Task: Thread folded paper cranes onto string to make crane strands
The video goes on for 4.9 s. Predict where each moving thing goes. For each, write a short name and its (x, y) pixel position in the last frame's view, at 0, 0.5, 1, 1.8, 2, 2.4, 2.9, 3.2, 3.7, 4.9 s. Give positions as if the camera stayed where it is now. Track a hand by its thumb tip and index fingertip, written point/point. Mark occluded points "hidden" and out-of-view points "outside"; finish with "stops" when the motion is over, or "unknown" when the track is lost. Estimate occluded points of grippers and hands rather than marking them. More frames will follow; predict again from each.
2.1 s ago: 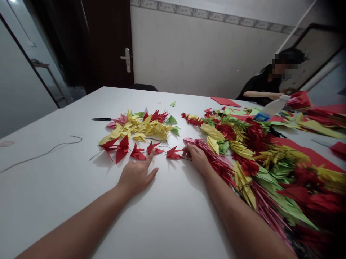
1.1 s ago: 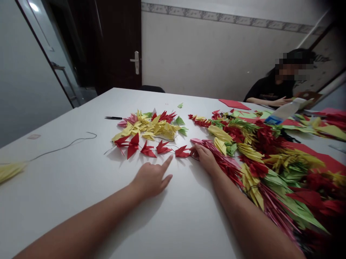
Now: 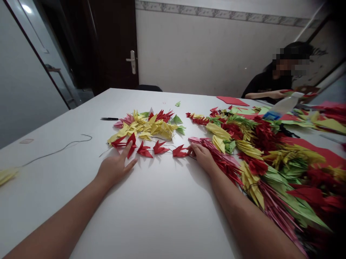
strand of red paper cranes on string: (146, 150) (147, 151) (146, 150) (147, 150) (145, 150) (146, 150) (147, 149) (150, 152) (150, 151) (152, 154)
left hand: (134, 157)/(127, 142) (146, 161)/(141, 144) (162, 165)/(158, 147) (184, 164)/(178, 148) (171, 174)/(165, 151) (115, 145)/(106, 136) (117, 148)/(113, 143) (114, 146)/(111, 144) (111, 147)/(112, 141) (131, 158)/(132, 151)
right hand: (191, 143)/(188, 150) (191, 143)/(187, 150) (191, 143)/(188, 150) (191, 143)/(189, 150) (193, 142)/(190, 143) (193, 150)/(192, 151) (192, 158)/(192, 159) (195, 140)/(199, 144) (205, 149)/(207, 151) (198, 160)/(197, 162)

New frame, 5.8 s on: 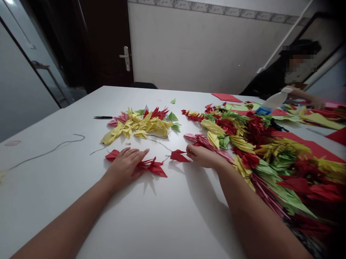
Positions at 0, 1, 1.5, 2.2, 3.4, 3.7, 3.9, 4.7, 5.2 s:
strand of red paper cranes on string: (149, 165) (147, 161) (152, 164) (148, 160) (142, 154) (142, 155) (145, 163) (151, 162) (148, 156)
left hand: (142, 167)/(146, 153) (139, 162)/(146, 158) (149, 168)/(151, 154) (144, 164)/(147, 160) (138, 156)/(139, 154) (140, 159)/(139, 156) (142, 165)/(140, 150) (119, 174)/(122, 162) (115, 149)/(109, 157)
right hand: (191, 155)/(193, 157) (154, 164)/(150, 160) (161, 158)/(158, 161) (166, 163)/(162, 160) (170, 158)/(165, 158) (168, 155)/(167, 158) (167, 152)/(176, 162) (193, 135)/(193, 149) (193, 136)/(194, 148)

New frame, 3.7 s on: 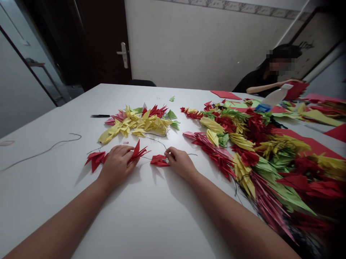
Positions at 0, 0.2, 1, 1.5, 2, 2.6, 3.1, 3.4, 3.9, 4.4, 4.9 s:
strand of red paper cranes on string: (139, 154) (142, 163) (150, 161) (146, 155) (146, 155) (144, 156) (144, 158) (124, 153) (150, 157) stops
left hand: (137, 158)/(136, 155) (140, 165)/(138, 149) (116, 174)/(120, 161) (112, 148)/(105, 157) (110, 146)/(108, 142) (110, 145)/(113, 144) (118, 156)/(115, 146) (112, 153)/(111, 146) (106, 151)/(111, 149) (105, 151)/(110, 150) (106, 154)/(113, 152)
right hand: (167, 154)/(165, 157) (166, 150)/(174, 161) (192, 133)/(191, 147) (192, 134)/(192, 146) (198, 135)/(193, 145) (189, 135)/(190, 149) (170, 145)/(170, 142) (117, 155)/(117, 145) (112, 159)/(111, 145) (124, 157)/(123, 153) (120, 151)/(123, 156)

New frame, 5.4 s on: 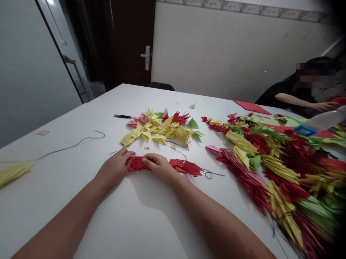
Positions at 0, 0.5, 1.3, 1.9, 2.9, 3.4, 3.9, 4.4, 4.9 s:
strand of red paper cranes on string: (171, 165) (171, 163) (171, 163) (170, 163) (171, 163) (172, 163) (158, 161) (157, 167) (158, 170)
left hand: (132, 158)/(135, 155) (136, 157)/(136, 155) (139, 165)/(135, 163) (132, 166)/(138, 161) (128, 174)/(132, 163) (132, 175)/(135, 161) (128, 165)/(128, 156) (128, 163)/(127, 152) (134, 160)/(133, 156)
right hand: (143, 159)/(141, 163) (142, 161)/(137, 163) (140, 170)/(138, 160) (140, 170)/(138, 165) (142, 167)/(139, 169) (143, 166)/(140, 167) (161, 150)/(158, 142) (160, 155)/(159, 151) (160, 157)/(162, 158)

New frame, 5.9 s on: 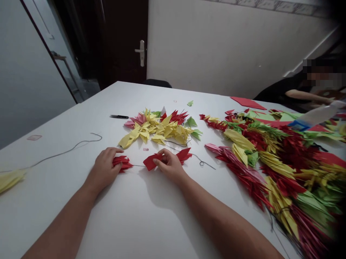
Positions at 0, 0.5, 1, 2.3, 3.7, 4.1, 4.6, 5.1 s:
strand of red paper cranes on string: (151, 162) (148, 159) (145, 163) (145, 160) (149, 169) (155, 170) (168, 174) (169, 188)
left hand: (120, 161)/(123, 154) (123, 167)/(130, 163) (135, 170)/(137, 159) (132, 169)/(131, 158) (126, 161)/(125, 157) (161, 178)/(155, 157) (169, 184)/(172, 172) (168, 196)/(176, 189)
right hand: (153, 160)/(158, 158) (154, 157)/(159, 162) (149, 160)/(154, 165) (157, 160)/(155, 162) (174, 161)/(175, 162) (173, 149)/(172, 144) (187, 155)/(178, 150) (185, 165)/(181, 167)

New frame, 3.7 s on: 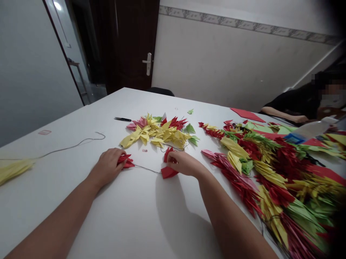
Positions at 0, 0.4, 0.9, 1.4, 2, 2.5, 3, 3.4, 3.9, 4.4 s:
strand of red paper cranes on string: (146, 168) (151, 170) (164, 174) (164, 187) (163, 183) (156, 173) (153, 168) (151, 169) (153, 172) (149, 167)
left hand: (125, 158)/(125, 156) (156, 175)/(153, 156) (163, 183)/(167, 173) (161, 194)/(170, 187) (164, 192)/(162, 182) (150, 176)/(152, 170) (143, 173)/(138, 164) (135, 173)/(134, 164) (148, 177)/(147, 153) (210, 199)/(202, 185)
right hand: (171, 162)/(172, 163) (170, 151)/(170, 146) (183, 157)/(175, 153) (181, 167)/(176, 168) (195, 171)/(198, 176) (207, 183)/(208, 189) (210, 183)/(209, 187) (212, 182)/(210, 185) (211, 181)/(210, 186) (208, 188)/(206, 195)

